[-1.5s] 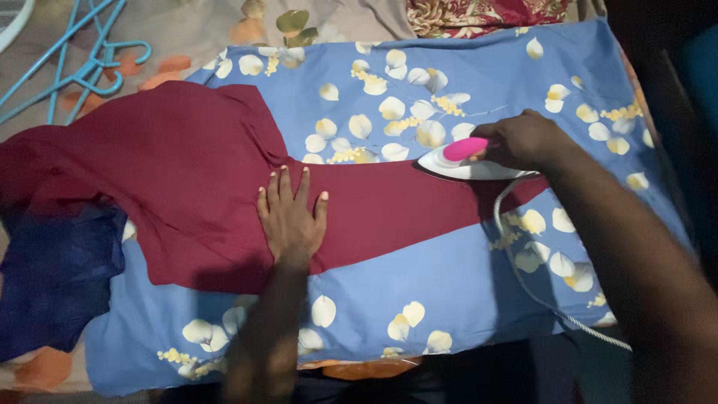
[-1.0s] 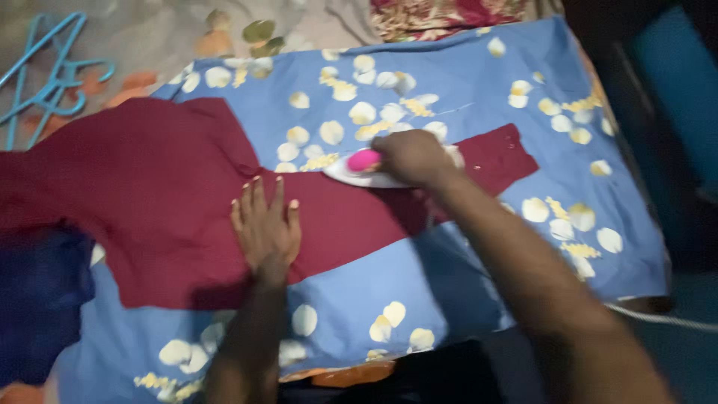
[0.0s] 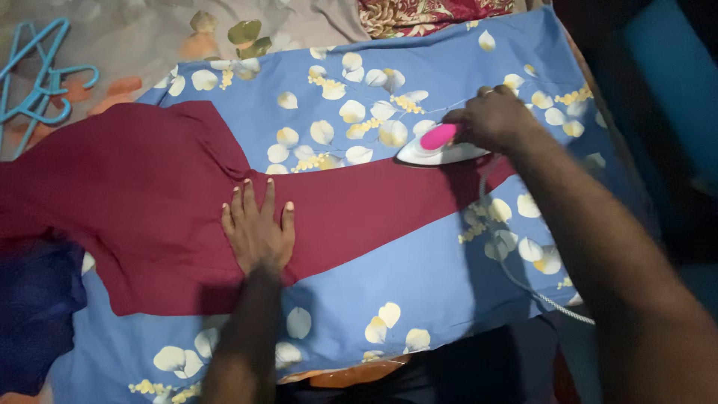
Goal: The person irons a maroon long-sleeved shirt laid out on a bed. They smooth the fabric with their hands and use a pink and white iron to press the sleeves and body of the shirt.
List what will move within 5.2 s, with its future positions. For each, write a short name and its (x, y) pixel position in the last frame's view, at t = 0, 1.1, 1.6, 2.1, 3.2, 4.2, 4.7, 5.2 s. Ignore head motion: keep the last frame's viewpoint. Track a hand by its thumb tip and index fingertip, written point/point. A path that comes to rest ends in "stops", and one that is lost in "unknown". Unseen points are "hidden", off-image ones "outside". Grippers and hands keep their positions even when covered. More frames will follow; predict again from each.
pink and white iron: (452, 143) (361, 166) (320, 175) (419, 160) (401, 154) (454, 136) (388, 170) (317, 188)
left hand: (290, 205)/(267, 180) (284, 208)/(252, 179) (282, 210)/(243, 181) (289, 204)/(256, 183) (289, 204)/(259, 181) (292, 204)/(267, 179) (289, 206)/(258, 180) (253, 244)/(227, 216)
right hand: (453, 146)/(447, 125) (354, 166)/(354, 148) (305, 176)/(315, 160) (419, 160)/(415, 142) (403, 152)/(397, 140) (456, 136)/(449, 116) (391, 166)/(380, 152) (309, 190)/(306, 169)

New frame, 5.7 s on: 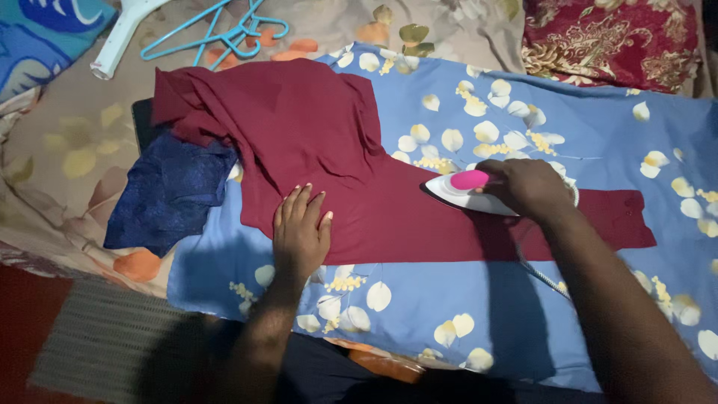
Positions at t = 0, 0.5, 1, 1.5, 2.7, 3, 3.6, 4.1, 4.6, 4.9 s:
pink and white iron: (482, 190) (399, 202) (439, 204) (385, 227) (396, 233) (427, 211) (395, 224) (399, 224) (404, 226) (430, 208)
left hand: (330, 216)/(321, 193) (302, 212)/(312, 205) (299, 212)/(314, 210) (288, 210)/(310, 211) stops
right hand: (480, 191)/(479, 169) (400, 205)/(387, 185) (444, 208)/(428, 186) (383, 235)/(370, 211) (393, 238)/(381, 214) (422, 220)/(418, 192) (393, 231)/(381, 207) (400, 229)/(387, 207) (402, 233)/(388, 208) (425, 212)/(423, 187)

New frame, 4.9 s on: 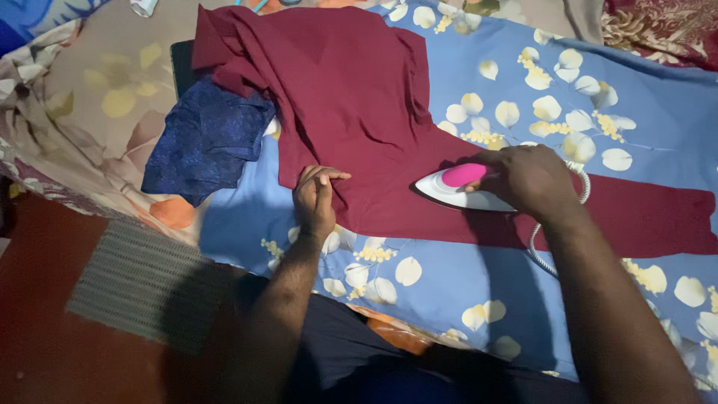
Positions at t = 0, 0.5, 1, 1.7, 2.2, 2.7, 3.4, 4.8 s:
pink and white iron: (477, 185) (426, 191) (459, 151) (410, 194) (460, 151) (407, 198) (445, 163) (415, 188)
right hand: (471, 189)/(472, 162) (426, 190)/(415, 171) (461, 151)/(450, 138) (412, 210)/(396, 190) (459, 161)/(450, 138) (410, 216)/(389, 198) (444, 178)/(431, 155) (420, 204)/(401, 184)

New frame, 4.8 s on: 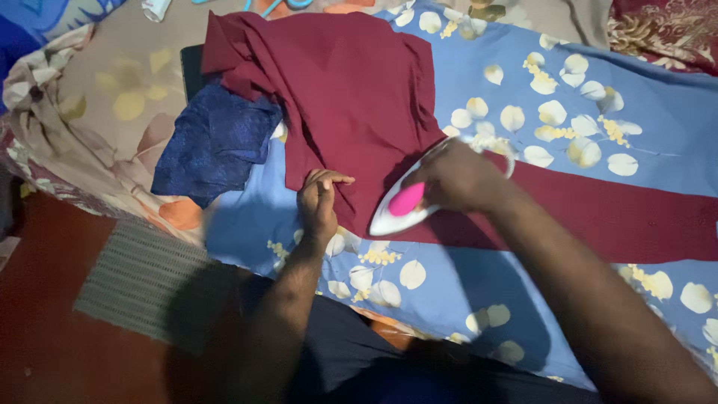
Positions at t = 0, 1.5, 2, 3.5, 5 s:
pink and white iron: (418, 192) (442, 192) (458, 196) (551, 190) (590, 266)
left hand: (324, 177)/(347, 180) (324, 167)/(345, 173) (419, 161)/(429, 151) (473, 195)/(465, 147) (503, 194)/(504, 152)
right hand: (423, 209)/(404, 188) (443, 205)/(427, 182) (451, 200)/(441, 182) (543, 166)/(569, 165) (592, 236)/(604, 218)

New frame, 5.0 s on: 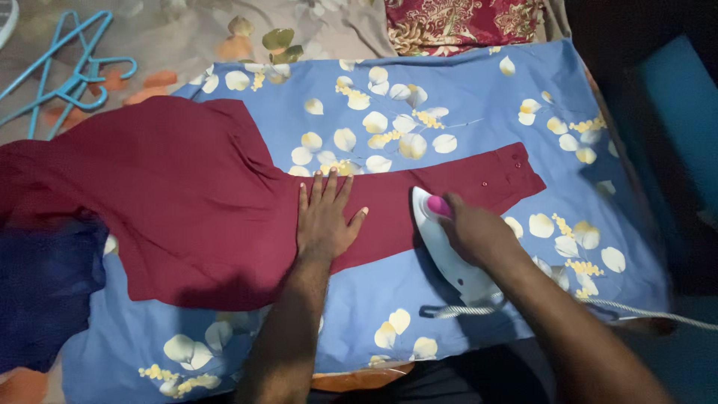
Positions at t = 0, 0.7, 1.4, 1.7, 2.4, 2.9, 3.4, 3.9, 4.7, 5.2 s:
pink and white iron: (452, 244) (436, 214) (437, 196) (450, 217) (437, 196) (468, 251) (428, 206) (434, 227) (454, 241) (399, 194)
left hand: (364, 211)/(348, 174) (365, 211)/(348, 174) (365, 209)/(348, 173) (364, 211)/(348, 174) (366, 209)/(348, 171) (365, 208)/(347, 172) (337, 205)/(312, 172) (330, 206)/(307, 173) stops
right hand: (441, 219)/(446, 198) (428, 184)/(435, 173) (436, 167)/(444, 160) (445, 189)/(451, 174) (430, 170)/(436, 157) (448, 230)/(452, 207) (411, 188)/(413, 163) (419, 216)/(417, 186) (441, 230)/(440, 201) (384, 179)/(384, 156)

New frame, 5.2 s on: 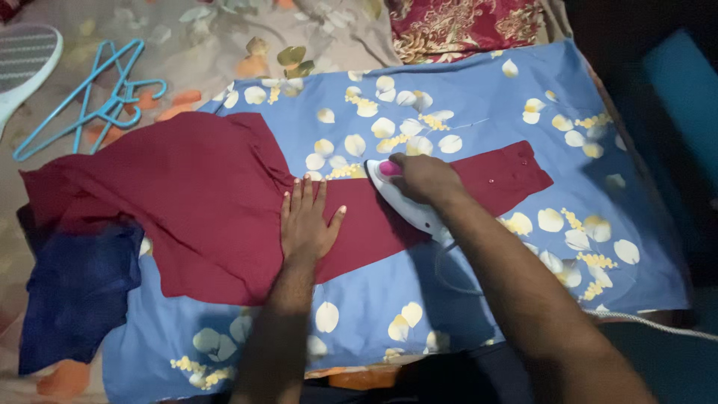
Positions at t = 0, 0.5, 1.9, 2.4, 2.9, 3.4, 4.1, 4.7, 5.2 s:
pink and white iron: (407, 195) (474, 245) (450, 195) (478, 231) (455, 191) (465, 212) (387, 221) (381, 218) (443, 178)
left hand: (343, 208)/(320, 178) (345, 212)/(323, 179) (392, 221)/(378, 185) (392, 220)/(377, 185) (394, 219)/(379, 184) (389, 215)/(378, 184) (324, 210)/(315, 184) stops
right hand: (392, 182)/(392, 160) (463, 225)/(470, 211) (447, 169)/(456, 164) (472, 208)/(480, 195) (452, 165)/(460, 164) (471, 181)/(471, 172) (383, 196)/(406, 186) (384, 194)/(377, 203) (455, 154)/(436, 159)

